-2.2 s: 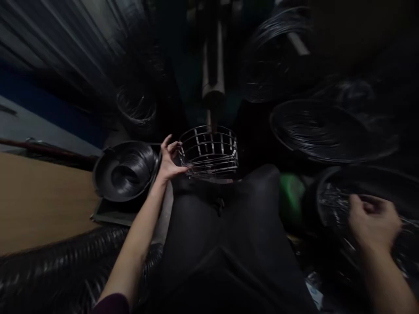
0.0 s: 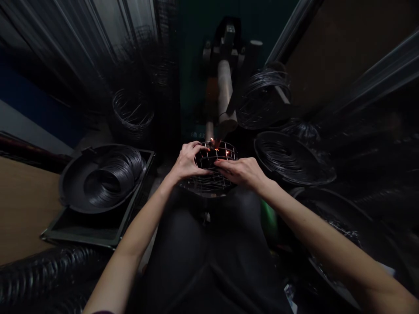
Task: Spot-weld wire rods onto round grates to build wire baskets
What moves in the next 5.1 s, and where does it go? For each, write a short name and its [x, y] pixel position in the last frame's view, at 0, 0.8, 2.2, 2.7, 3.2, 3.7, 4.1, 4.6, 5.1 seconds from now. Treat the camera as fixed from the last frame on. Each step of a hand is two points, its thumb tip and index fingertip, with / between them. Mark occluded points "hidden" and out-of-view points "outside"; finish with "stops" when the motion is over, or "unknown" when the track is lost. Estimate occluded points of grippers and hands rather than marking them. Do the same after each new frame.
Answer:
round wire basket: [211, 167] [209, 155] [212, 171] [215, 171] [212, 164] [211, 160] [210, 154] [208, 153] [208, 151]
left hand: [210, 173]/[207, 150] [208, 152]/[204, 125] [199, 181]/[205, 161] [203, 180]/[208, 159] [201, 171]/[208, 150] [201, 162]/[205, 142] [202, 152]/[203, 129] [202, 152]/[202, 125] [204, 154]/[203, 124]
right hand: [219, 167]/[213, 162] [224, 147]/[225, 145] [220, 182]/[212, 174] [223, 178]/[215, 174] [220, 167]/[214, 163] [223, 157]/[222, 157] [221, 146]/[222, 144] [227, 144]/[227, 141] [233, 133]/[232, 129]

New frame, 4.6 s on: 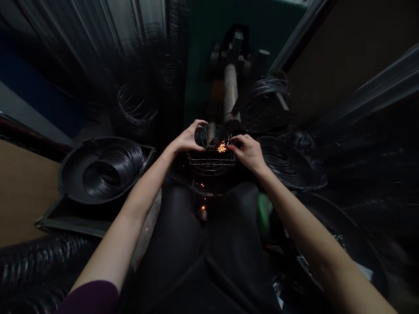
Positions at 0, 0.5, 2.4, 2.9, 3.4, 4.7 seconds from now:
round wire basket: [211, 151] [212, 149] hidden [229, 171] [218, 170] [215, 159]
short wire rod: hidden hidden hidden [263, 207] [219, 176] [222, 156]
right hand: [230, 144]/[230, 141] [236, 133]/[236, 130] [304, 212]/[303, 213] [255, 209]/[254, 204] [219, 182]/[216, 175] [227, 159]/[226, 158]

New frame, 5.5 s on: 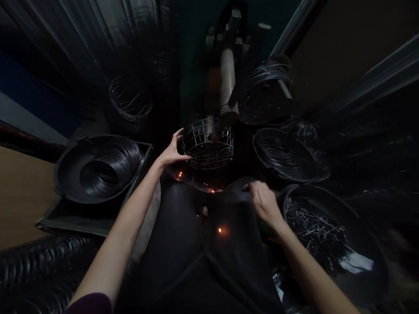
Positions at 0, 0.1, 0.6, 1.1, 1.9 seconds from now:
round wire basket: [207, 145] [207, 144] [207, 161] [212, 166] [211, 160]
short wire rod: hidden hidden [216, 176] [213, 163] [214, 154]
left hand: [194, 156]/[183, 127] [192, 157]/[180, 131] [194, 170]/[195, 155] [204, 171]/[207, 154] [207, 164]/[207, 144]
right hand: [249, 183]/[242, 191] [242, 202]/[240, 209] [218, 183]/[217, 180] [219, 171]/[212, 166] [220, 163]/[214, 156]

